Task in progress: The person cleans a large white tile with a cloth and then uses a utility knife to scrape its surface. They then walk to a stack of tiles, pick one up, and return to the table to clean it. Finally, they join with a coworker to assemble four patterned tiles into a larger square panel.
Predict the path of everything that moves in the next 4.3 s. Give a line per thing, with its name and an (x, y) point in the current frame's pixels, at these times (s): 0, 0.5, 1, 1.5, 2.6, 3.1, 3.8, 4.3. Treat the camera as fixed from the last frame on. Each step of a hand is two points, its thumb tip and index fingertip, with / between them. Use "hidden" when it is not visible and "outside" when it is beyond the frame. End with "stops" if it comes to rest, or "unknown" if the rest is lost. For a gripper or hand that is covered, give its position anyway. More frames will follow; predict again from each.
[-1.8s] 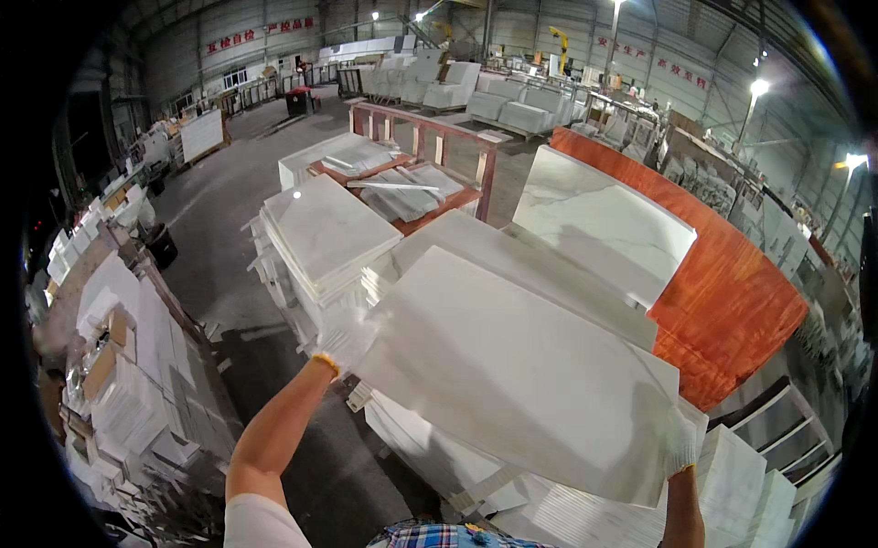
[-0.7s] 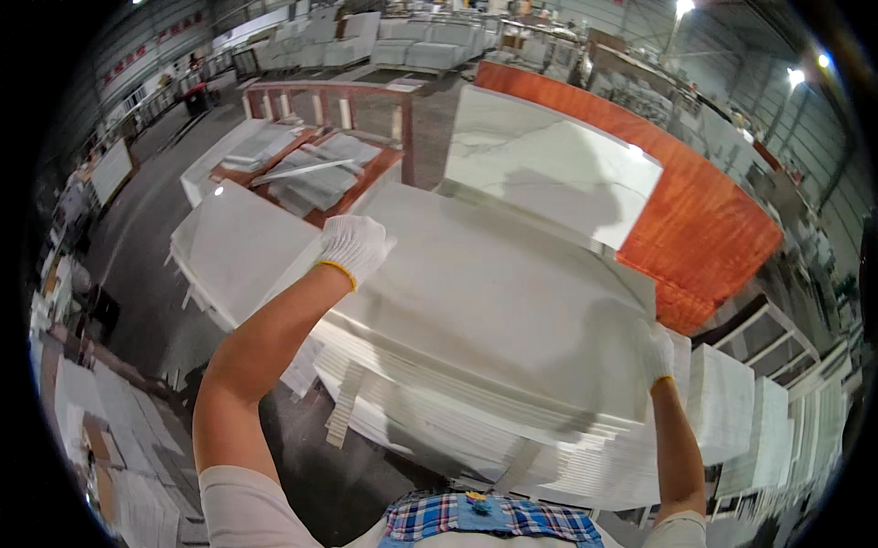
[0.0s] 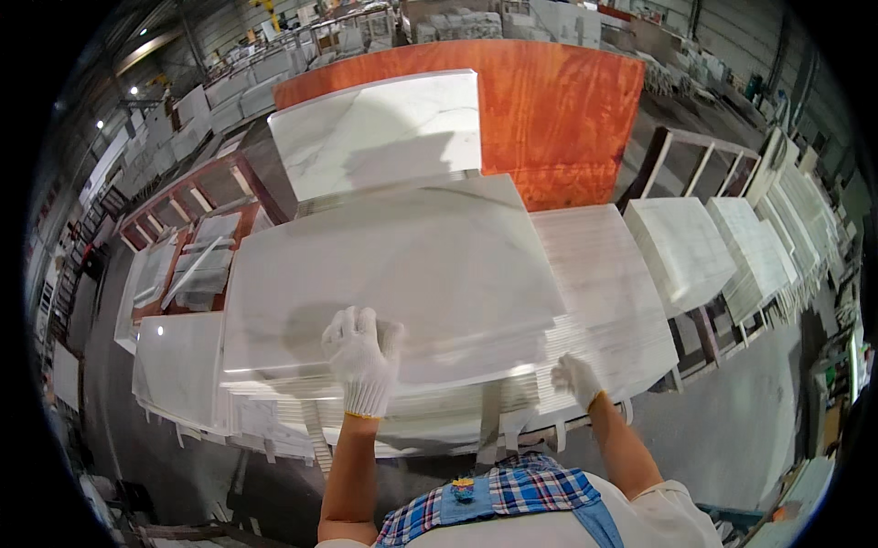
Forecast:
left hand: (405, 324)/(380, 317) (613, 356)/(602, 333) (600, 470)/(580, 471) (559, 486)/(538, 488) (605, 466)/(595, 477) (540, 433)/(528, 435) (538, 412)/(534, 419) (531, 418)/(528, 424)
right hand: (564, 357)/(558, 364) (590, 443)/(583, 440) (798, 501)/(799, 488) (777, 528)/(782, 511) (672, 368)/(678, 367) stops

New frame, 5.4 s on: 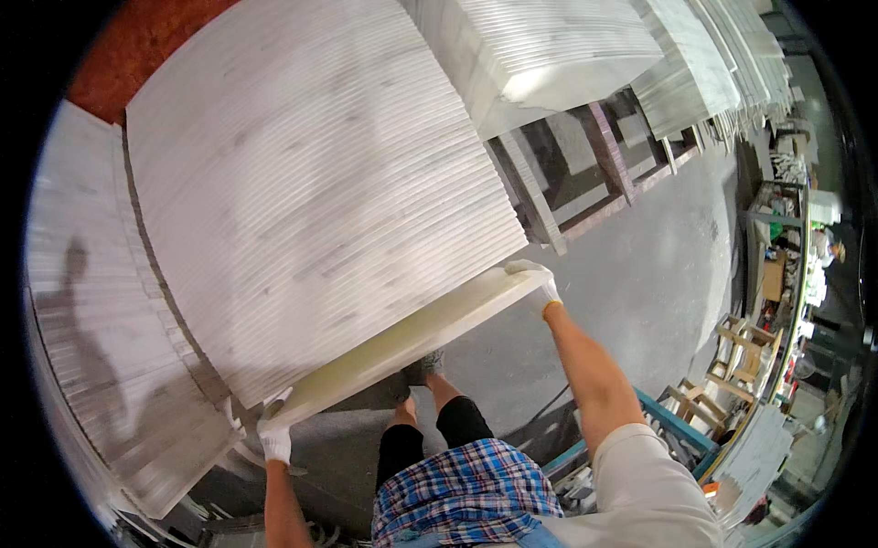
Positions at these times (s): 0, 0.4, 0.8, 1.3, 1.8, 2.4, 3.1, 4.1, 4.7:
white marble tile with a gray vein: (409, 340) (458, 427) (527, 455) (688, 365) (763, 291) (781, 268) (791, 259) (798, 274) (801, 290)
left hand: (279, 418)/(276, 409) (254, 485)/(247, 474) (234, 422)/(241, 414) (659, 289)/(614, 297) (765, 159)/(748, 166) (793, 163)/(783, 162) (797, 185)/(790, 184) (807, 226)/(802, 222) (812, 255)/(807, 250)
right hand: (511, 272)/(502, 267) (623, 352)/(614, 341) (692, 404)/(670, 404) (760, 370)/(737, 372) (794, 346)/(779, 350) (787, 348)/(777, 350) (798, 325)/(787, 329) (795, 326)/(790, 328) (793, 338)/(787, 339)

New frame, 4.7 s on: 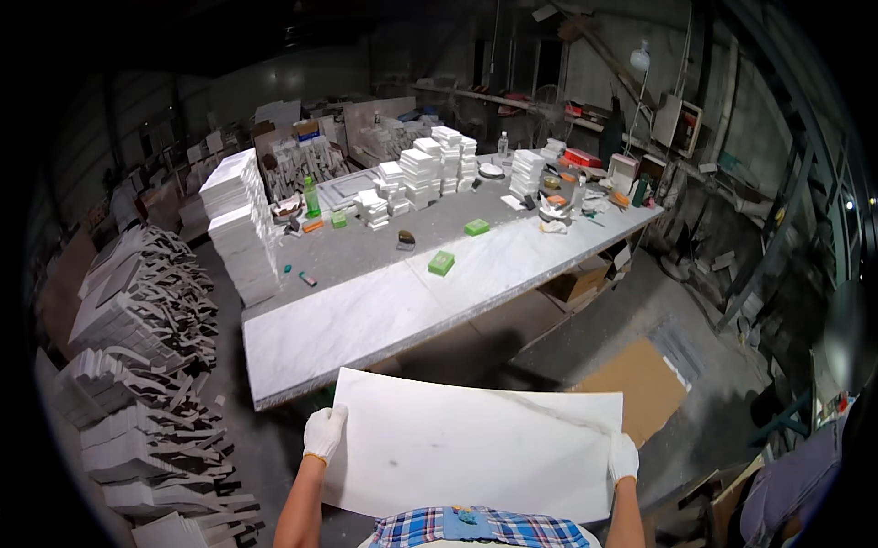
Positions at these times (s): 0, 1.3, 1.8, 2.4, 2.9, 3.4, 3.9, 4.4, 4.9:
white marble tile with a gray vein: (473, 449) (475, 299) (471, 306) (481, 278) (489, 280) (487, 279) stops
small green box: (476, 227) (476, 227) (476, 227) (482, 227) (494, 230) (500, 222) hidden hidden hidden
wooden stool with cardboard top: (639, 388) (639, 388) (639, 388) (639, 388) (639, 388) (639, 388) (639, 388) (655, 377) (659, 399)
left hand: (344, 405)/(339, 424) (375, 291)/(366, 306) (376, 301)/(368, 318) (483, 231)/(475, 221) (493, 226)/(490, 233) (491, 217)/(483, 221) (459, 257)/(454, 260) (460, 289)/(456, 291) (467, 289)/(464, 288)
right hand: (619, 431)/(617, 443) (550, 248)/(552, 256) (528, 233)/(534, 244) (528, 234)/(532, 244) (531, 237)/(535, 245) (532, 236)/(533, 245) (583, 264)/(581, 269) (565, 410)/(573, 411) (578, 420)/(585, 419)

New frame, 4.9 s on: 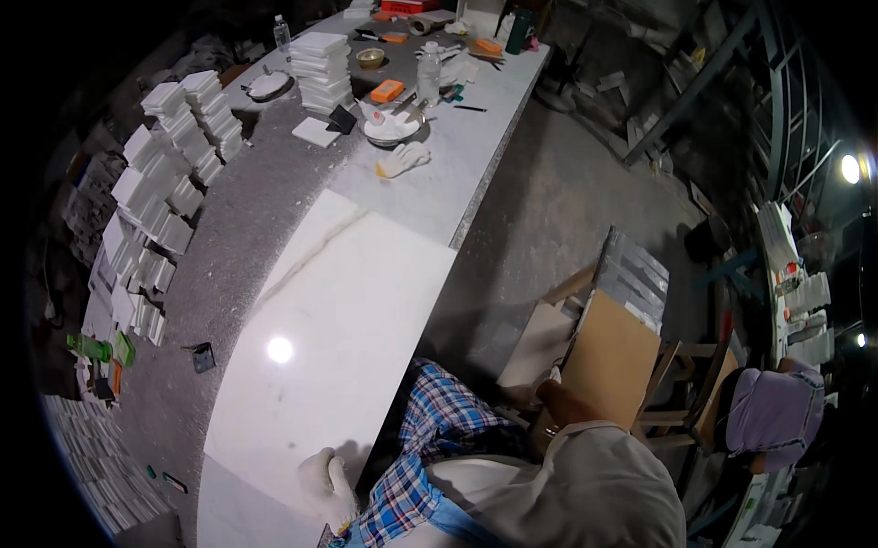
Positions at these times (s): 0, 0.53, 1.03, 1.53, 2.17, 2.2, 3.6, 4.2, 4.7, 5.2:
wooden stool with cardboard top: (617, 336) (613, 348) (610, 342) (603, 308) hidden hidden hidden hidden hidden hidden
white glove rag with yellow cuff: (403, 162) (403, 162) (403, 162) (403, 162) (401, 156) (397, 161) (216, 406) (334, 302) (243, 439) (280, 478)
left hand: (336, 462)/(329, 455) (319, 435)/(317, 428) (308, 420)/(307, 414) (293, 407)/(298, 401) (366, 404)/(362, 398) (371, 398)/(367, 392) (225, 407)/(220, 403) (334, 319)/(324, 312) (259, 435)/(248, 429) (295, 473)/(289, 473)
right hand: (534, 397)/(539, 384) (533, 402)/(539, 392) (526, 393)/(532, 389) (514, 360)/(522, 357) (415, 154)/(404, 145) (414, 153)/(403, 145) (391, 263)/(374, 247) stops

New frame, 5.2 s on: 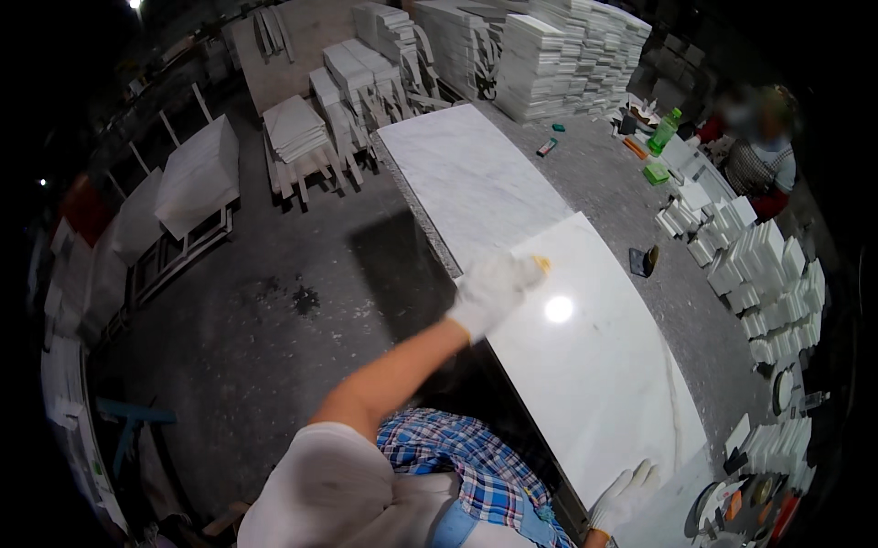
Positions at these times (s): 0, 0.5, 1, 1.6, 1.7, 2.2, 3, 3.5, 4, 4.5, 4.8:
white glove rag with yellow cuff: (530, 270) (587, 418) (499, 254) (606, 427) (601, 410) (652, 495) (699, 447) (585, 338) (704, 437) (709, 422) (700, 454)
left hand: (531, 291)/(531, 284) (574, 413)/(585, 405) (497, 273)/(505, 262) (557, 362)/(567, 342) (525, 316)/(520, 286) (512, 306)/(512, 273) (506, 301)/(505, 266) stops
right hand: (630, 474)/(649, 464) (631, 473)/(651, 463) (629, 472)/(649, 462) (567, 432)/(603, 420) (538, 410)/(571, 394) (614, 505)/(638, 491) (666, 445)/(685, 430) (567, 345)/(576, 329) (681, 429)/(689, 423) (683, 417)/(687, 413) (679, 457)/(691, 449)

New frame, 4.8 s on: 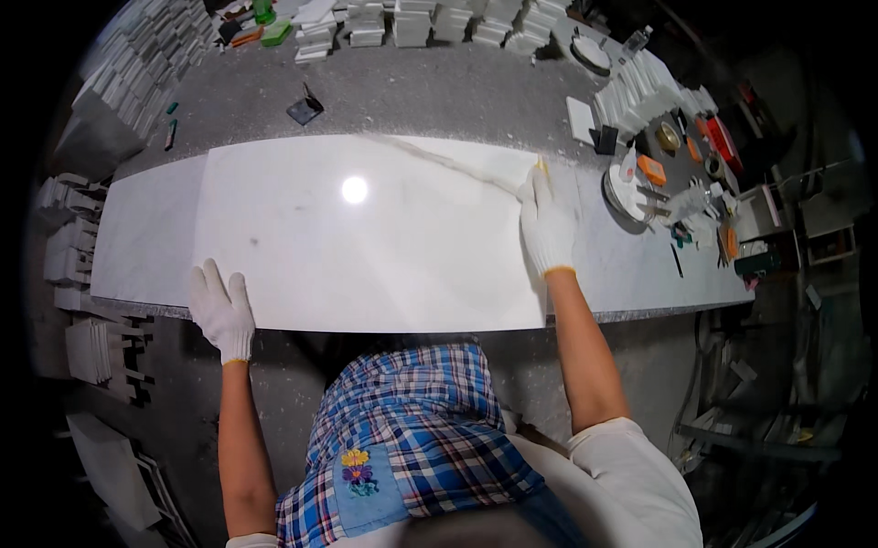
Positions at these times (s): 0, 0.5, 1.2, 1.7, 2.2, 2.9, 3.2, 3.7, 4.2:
white glove rag with yellow cuff: (539, 178) (542, 293) (301, 128) (175, 149) (269, 264) (593, 251) (585, 279) hidden hidden
left hand: (235, 277)/(206, 261) (236, 278)/(207, 263) (246, 281)/(211, 266) (248, 284)/(214, 269) (239, 286)/(204, 282) (234, 306)/(202, 307) (232, 308)/(200, 309) (264, 368)/(240, 358) (273, 468)/(274, 466)
right hand: (532, 197)/(538, 177) (535, 322)/(545, 284) (332, 149)/(329, 128) (215, 173)/(204, 153) (329, 286)/(309, 252) (564, 257)/(578, 231) (413, 298)/(413, 272) (262, 386)/(250, 369) (152, 404)/(151, 396)

